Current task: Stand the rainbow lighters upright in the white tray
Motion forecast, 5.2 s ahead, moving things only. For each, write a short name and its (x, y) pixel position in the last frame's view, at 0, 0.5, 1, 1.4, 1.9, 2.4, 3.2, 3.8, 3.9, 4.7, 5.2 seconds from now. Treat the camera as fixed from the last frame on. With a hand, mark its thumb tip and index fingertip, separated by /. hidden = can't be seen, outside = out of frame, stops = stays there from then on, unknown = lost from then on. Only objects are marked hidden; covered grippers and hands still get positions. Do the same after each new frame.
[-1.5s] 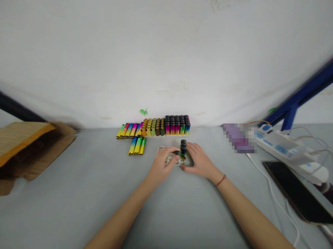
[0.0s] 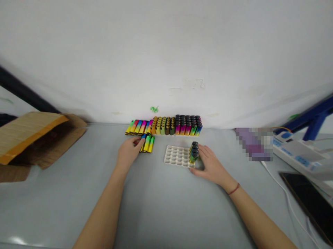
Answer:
blue and yellow lighter: (143, 140) (137, 140) (153, 140) (157, 150) (155, 149) (155, 148) (171, 149) (189, 163) (188, 162) (194, 163) (194, 163)
left hand: (144, 139)/(141, 141) (139, 139)/(137, 138) (156, 140)/(154, 138) (154, 134)/(161, 150) (153, 141)/(157, 153) (152, 139)/(155, 152) (175, 150)/(174, 145) (191, 165)/(193, 160) (190, 165)/(193, 160) (189, 165)/(194, 159) (152, 140)/(154, 138)

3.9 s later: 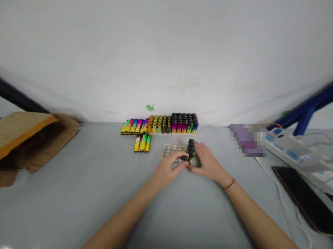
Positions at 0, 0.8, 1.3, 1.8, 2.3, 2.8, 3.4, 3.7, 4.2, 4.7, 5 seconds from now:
silver and gold lighter: (137, 143) (137, 143) (138, 143) (138, 142) (127, 139) (148, 146) stops
left hand: (187, 163)/(190, 158) (186, 163)/(191, 157) (149, 139)/(151, 136) (139, 142)/(137, 142) (132, 139)/(132, 138) (145, 136)/(153, 141) (147, 136)/(152, 153) (147, 138)/(150, 152) (147, 139)/(150, 151) stops

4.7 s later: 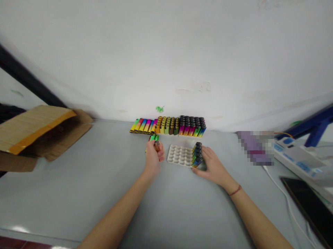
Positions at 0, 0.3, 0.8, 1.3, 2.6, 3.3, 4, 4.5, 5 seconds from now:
silver and gold lighter: (157, 146) (157, 146) (173, 147) (188, 143) (192, 145) stops
green and yellow lighter: (151, 138) (151, 138) (151, 138) (151, 138) (152, 140) (163, 141) (162, 147) stops
left hand: (156, 139)/(159, 150) (156, 138)/(160, 149) (174, 141)/(174, 139) (187, 142)/(188, 138) (155, 140)/(152, 141) (166, 139)/(163, 138) (160, 139)/(163, 150) stops

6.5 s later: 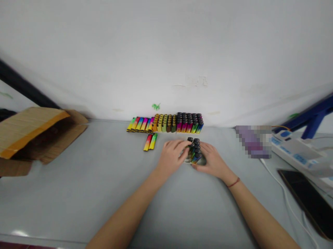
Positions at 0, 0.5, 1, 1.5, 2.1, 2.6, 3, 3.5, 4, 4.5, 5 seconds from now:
red and yellow lighter: (148, 142) (146, 141) (145, 140) (141, 135) (153, 143) (150, 141) (153, 142) (153, 142) (167, 141) (182, 148) (186, 151)
left hand: (187, 149)/(191, 144) (165, 139)/(168, 134) (146, 138)/(145, 139) (144, 135)/(143, 133) (149, 133)/(156, 141) (149, 136)/(153, 140) (150, 134)/(155, 141) (153, 135)/(154, 139) (170, 139)/(168, 136) (183, 149)/(185, 145) (187, 152)/(188, 146)

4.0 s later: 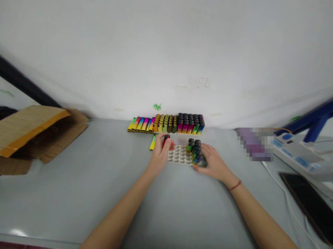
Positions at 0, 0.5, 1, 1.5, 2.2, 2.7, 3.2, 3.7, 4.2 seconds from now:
red and yellow lighter: (167, 142) (184, 149) (187, 152) stops
green and yellow lighter: (153, 142) (153, 142) (153, 142) (153, 142) (155, 137) (154, 140) (159, 142) (160, 145) (157, 144)
left hand: (171, 139)/(169, 136) (184, 150)/(186, 146) (188, 154)/(189, 147) (188, 153)/(191, 147) (156, 137)/(156, 135) (155, 140)/(154, 138) (162, 136)/(160, 135) (156, 136)/(161, 149) (153, 137)/(159, 142)

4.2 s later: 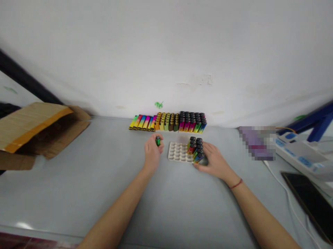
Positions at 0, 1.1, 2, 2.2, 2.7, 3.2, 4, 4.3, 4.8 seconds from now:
green and yellow lighter: (158, 142) (165, 143) (185, 151) (188, 153) stops
green and yellow lighter: (134, 121) (134, 121) (134, 121) (134, 121) (134, 121) (134, 120) (145, 119) (157, 133) (163, 140)
left hand: (155, 134)/(161, 140) (165, 134)/(166, 136) (187, 152)/(188, 146) (188, 153)/(189, 148) (167, 138)/(170, 132) (132, 121)/(133, 125) (146, 122)/(146, 118) (161, 131)/(157, 130) (161, 133)/(165, 140)

